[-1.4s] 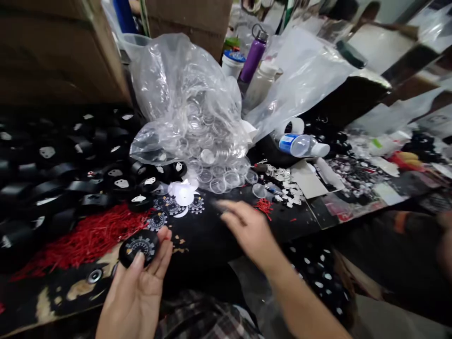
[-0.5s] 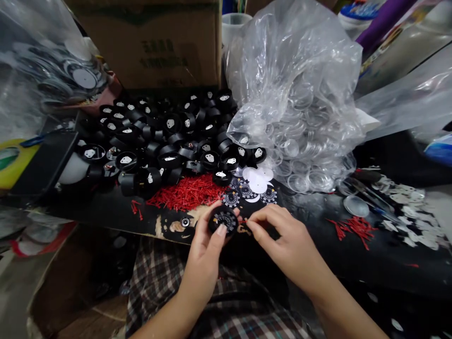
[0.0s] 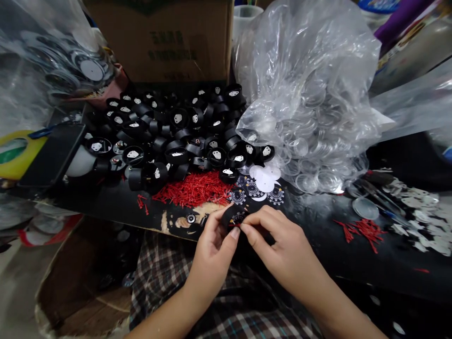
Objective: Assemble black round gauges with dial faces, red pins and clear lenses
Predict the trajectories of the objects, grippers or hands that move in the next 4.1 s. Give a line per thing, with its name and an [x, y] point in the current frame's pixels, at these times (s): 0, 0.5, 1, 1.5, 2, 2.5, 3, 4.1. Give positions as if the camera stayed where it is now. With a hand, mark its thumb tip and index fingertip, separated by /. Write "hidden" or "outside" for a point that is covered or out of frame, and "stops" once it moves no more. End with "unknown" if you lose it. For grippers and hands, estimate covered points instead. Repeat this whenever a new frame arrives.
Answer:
black round gauge with dial: [234, 218] [233, 226] [235, 217] [242, 217] [239, 212] [249, 228] [249, 234] [158, 193]
red pointer pin: [239, 221] [240, 220] [242, 219] [243, 218] [239, 213] [250, 228] hidden hidden
clear round lens: hidden hidden hidden [306, 182] [241, 210] [250, 228] [249, 234] hidden
left hand: [238, 225]/[238, 213] [234, 234]/[235, 218] [233, 223]/[232, 207] [235, 214]/[238, 202] [231, 208]/[240, 206] [258, 242]/[252, 207] [255, 244]/[252, 209] [153, 200]/[154, 180]
right hand: [246, 225]/[244, 234] [243, 231]/[248, 249] [242, 221]/[238, 228] [303, 187]/[305, 169] [248, 230]/[235, 222] [253, 197]/[252, 219] [251, 202]/[253, 225] [207, 225]/[199, 214]

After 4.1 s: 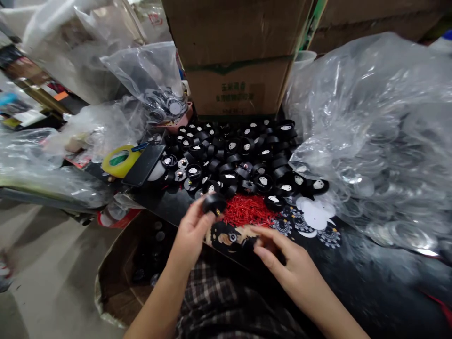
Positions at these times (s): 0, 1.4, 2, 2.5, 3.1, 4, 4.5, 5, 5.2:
black round gauge housing: [249, 245] [256, 240] [271, 248] [273, 258] [248, 240] [264, 235] [263, 241] [263, 236] [268, 237]
printed dial face: hidden [280, 237] [277, 253] [275, 259] [250, 240] [267, 237] stops
red pointer pin: hidden hidden hidden hidden [268, 226] [268, 240] stops
left hand: [212, 210]/[211, 193] [243, 231]/[255, 225] [268, 245]/[272, 232] [277, 261]/[280, 242] [247, 237]/[251, 228] [268, 242]/[267, 223] [268, 247]/[269, 233] [270, 244]/[269, 226] [265, 243]/[263, 225]
right hand: [256, 245]/[247, 232] [277, 249]/[275, 244] [281, 242]/[277, 243] [283, 253]/[280, 249] [273, 222]/[274, 227] [275, 244]/[276, 254] [277, 249]/[278, 261] [278, 248]/[274, 249] [277, 242]/[273, 246]

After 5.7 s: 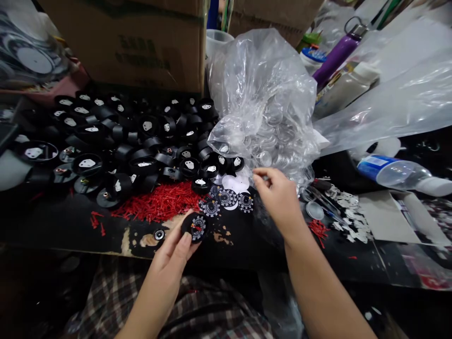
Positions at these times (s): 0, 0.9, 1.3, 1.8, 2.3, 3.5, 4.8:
black round gauge housing: [194, 227] [202, 230] [198, 240] [178, 249] hidden hidden hidden
black round gauge housing: [201, 186] [201, 186] [201, 186] [201, 186] [202, 188] [187, 232] [192, 249]
printed dial face: [197, 228] [202, 231] [200, 241] hidden hidden hidden hidden
printed dial face: hidden hidden hidden hidden hidden [201, 232] [194, 249]
clear round lens: [260, 179] [204, 223] [199, 240] [179, 248] hidden hidden hidden
left hand: [187, 233]/[190, 214] [190, 228]/[201, 223] [198, 239]/[201, 220] [181, 251]/[185, 230] [111, 267]/[123, 247] [174, 229]/[184, 215] [192, 249]/[195, 232]
right hand: [253, 178]/[249, 174] [217, 222]/[209, 215] [205, 225]/[199, 228] [181, 221]/[186, 242] [202, 202]/[194, 194] [209, 224]/[194, 220] [206, 237]/[199, 234]

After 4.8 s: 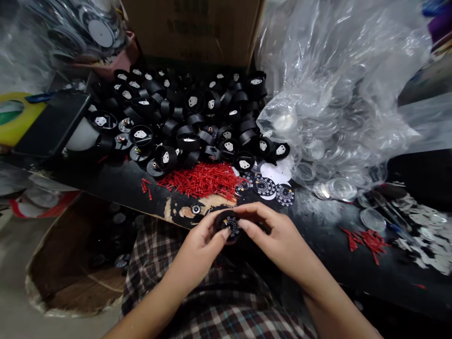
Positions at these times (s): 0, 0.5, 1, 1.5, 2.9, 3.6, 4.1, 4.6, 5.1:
black round gauge housing: [227, 226] [210, 208] [213, 201] [223, 208] [231, 208] [245, 210] [243, 228] hidden hidden
black round gauge housing: [244, 163] [244, 163] [244, 163] [244, 163] [244, 163] [244, 163] [244, 163] [245, 163] [211, 204]
printed dial face: [230, 226] [211, 208] [214, 201] [226, 210] hidden [247, 211] hidden hidden hidden
red pointer pin: hidden [230, 199] [225, 213] [226, 213] hidden [245, 211] hidden hidden hidden
clear round lens: hidden hidden hidden hidden hidden [252, 209] [243, 229] hidden hidden
left hand: [229, 226]/[232, 211] [210, 208]/[213, 197] [213, 204]/[212, 188] [228, 215]/[227, 199] [230, 217]/[230, 200] [233, 205]/[246, 202] [248, 227]/[250, 204] [126, 235]/[114, 218] [206, 203]/[208, 188]
right hand: [243, 218]/[236, 214] [233, 199]/[236, 204] [233, 212]/[231, 219] [234, 216]/[233, 226] [246, 213]/[245, 220] [270, 203]/[259, 195] [250, 195]/[247, 217] [245, 169]/[246, 146] [240, 211]/[238, 196]

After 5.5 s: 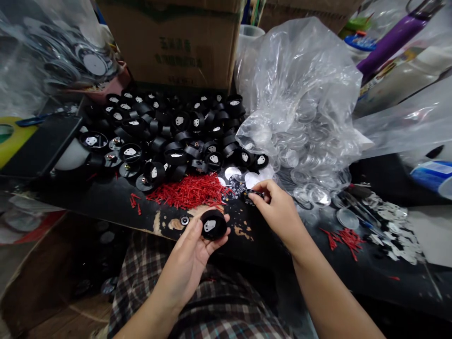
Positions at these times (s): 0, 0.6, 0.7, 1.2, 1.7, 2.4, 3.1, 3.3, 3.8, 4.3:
black round gauge housing: [213, 225] [216, 214] [218, 217] [223, 233] [202, 224] [203, 217] [209, 220] [207, 222] [209, 218] [221, 218]
printed dial face: [249, 196] [223, 218] [223, 219] [213, 221] [204, 223] [205, 217] [208, 217] [209, 217] [211, 218] hidden
red pointer pin: hidden hidden hidden hidden [227, 193] [221, 218] [216, 219] [214, 219] [211, 220] [225, 220]
left hand: [201, 217]/[215, 211] [211, 215]/[217, 203] [214, 218]/[218, 204] [226, 238]/[229, 220] [203, 222]/[205, 212] [200, 217]/[200, 199] [214, 224]/[214, 212] [210, 227]/[212, 212] [215, 223]/[216, 206] [224, 224]/[221, 208]
right hand: [251, 194]/[252, 192] [232, 212]/[225, 208] [228, 211]/[225, 212] [231, 230]/[231, 226] [235, 191]/[235, 197] [225, 218]/[226, 225] [221, 225]/[222, 236] [219, 227]/[223, 240] [223, 226]/[220, 226] [228, 222]/[227, 230]

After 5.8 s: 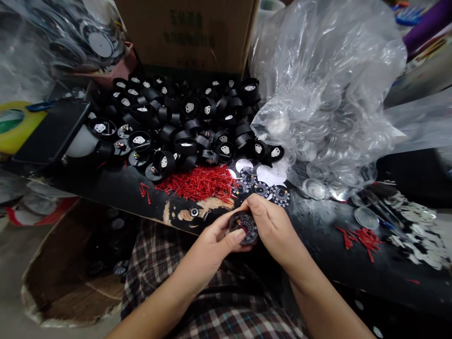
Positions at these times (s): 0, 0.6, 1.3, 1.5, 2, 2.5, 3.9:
black round gauge housing: [243, 227] [243, 232] [246, 235] [247, 235] [248, 232] [249, 235] [250, 241]
printed dial face: [244, 228] [243, 233] [247, 235] [247, 235] [248, 232] [250, 235] [250, 242]
red pointer pin: [244, 228] [243, 232] [246, 232] [246, 233] [248, 232] [248, 235] [249, 241]
clear round lens: [244, 227] [243, 233] [247, 235] [247, 235] [248, 232] [250, 235] [250, 242]
left hand: [247, 229]/[249, 207] [243, 231]/[249, 217] [244, 232]/[253, 219] [243, 234]/[252, 219] [242, 225]/[253, 223] [241, 229]/[250, 230] [252, 235]/[236, 208]
right hand: [248, 198]/[246, 220] [239, 211]/[244, 223] [248, 206]/[243, 221] [248, 206]/[244, 220] [255, 204]/[246, 215] [243, 251]/[238, 209] [410, 214]/[395, 207]

